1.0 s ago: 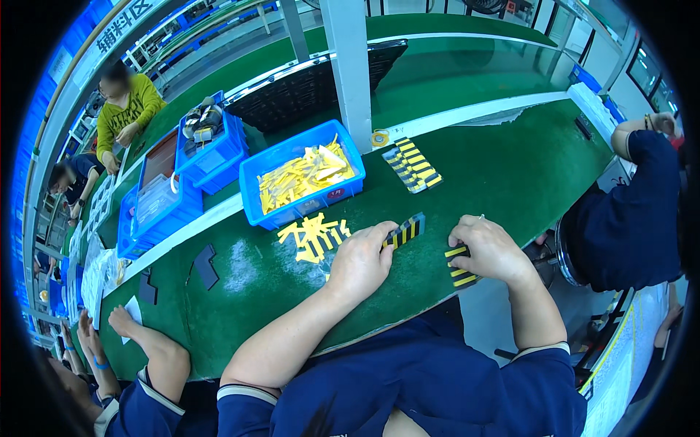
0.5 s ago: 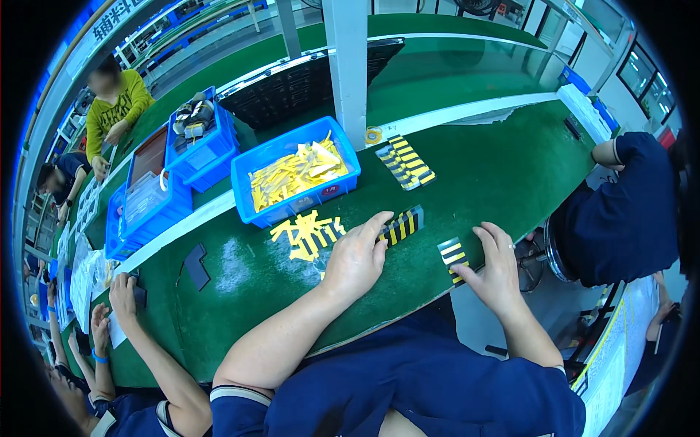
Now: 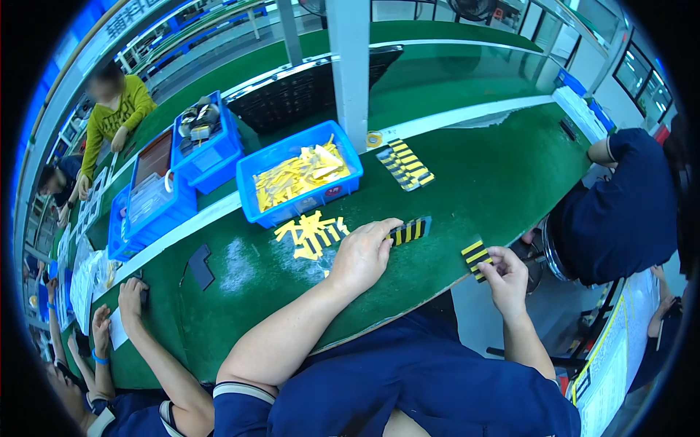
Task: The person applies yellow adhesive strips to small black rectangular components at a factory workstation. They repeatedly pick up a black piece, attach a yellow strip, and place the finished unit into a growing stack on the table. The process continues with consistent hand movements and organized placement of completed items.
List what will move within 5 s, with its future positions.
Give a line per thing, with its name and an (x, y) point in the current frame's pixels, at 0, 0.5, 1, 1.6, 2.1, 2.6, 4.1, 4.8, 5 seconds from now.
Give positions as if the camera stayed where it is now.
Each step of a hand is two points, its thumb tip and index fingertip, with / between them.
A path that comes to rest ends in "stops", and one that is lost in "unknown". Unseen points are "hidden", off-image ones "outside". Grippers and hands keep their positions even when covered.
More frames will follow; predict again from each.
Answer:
stack of black and yellow striped sheets: (406, 233) (401, 237) (416, 224) (411, 236) (410, 238) (362, 208) (327, 232) (322, 234) (341, 231)
left hand: (390, 243)/(398, 223) (410, 246)/(402, 212) (405, 237)/(411, 220) (398, 245)/(402, 233) (398, 248)/(401, 231) (357, 217)/(351, 199) (320, 231)/(316, 215) (323, 235)/(318, 218) (329, 237)/(324, 218)
right hand: (479, 264)/(485, 252) (410, 242)/(407, 228) (426, 192)/(418, 184) (416, 153)/(413, 150) (382, 138)/(382, 137) (379, 132)/(380, 132) (351, 280)/(310, 224) (355, 280)/(312, 231) (359, 263)/(330, 195)

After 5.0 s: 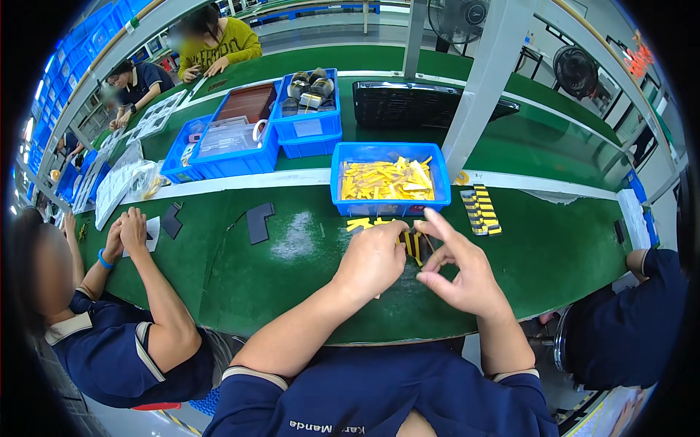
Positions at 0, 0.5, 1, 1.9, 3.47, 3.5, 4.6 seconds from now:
stack of black and yellow striped sheets: (415, 246) (414, 252) (414, 246) (388, 226) (357, 224) (355, 223) hidden
left hand: (402, 246)/(404, 228) (403, 249)/(406, 236) (406, 254)/(410, 238) (384, 229)/(378, 210) (351, 219)/(350, 203) (348, 219)/(348, 204) unknown
right hand: (424, 280)/(429, 212) (428, 294)/(424, 223) (426, 268)/(406, 247) (469, 206)/(467, 201) (511, 319)/(512, 318) (522, 327)/(523, 326) (555, 304)/(558, 301)

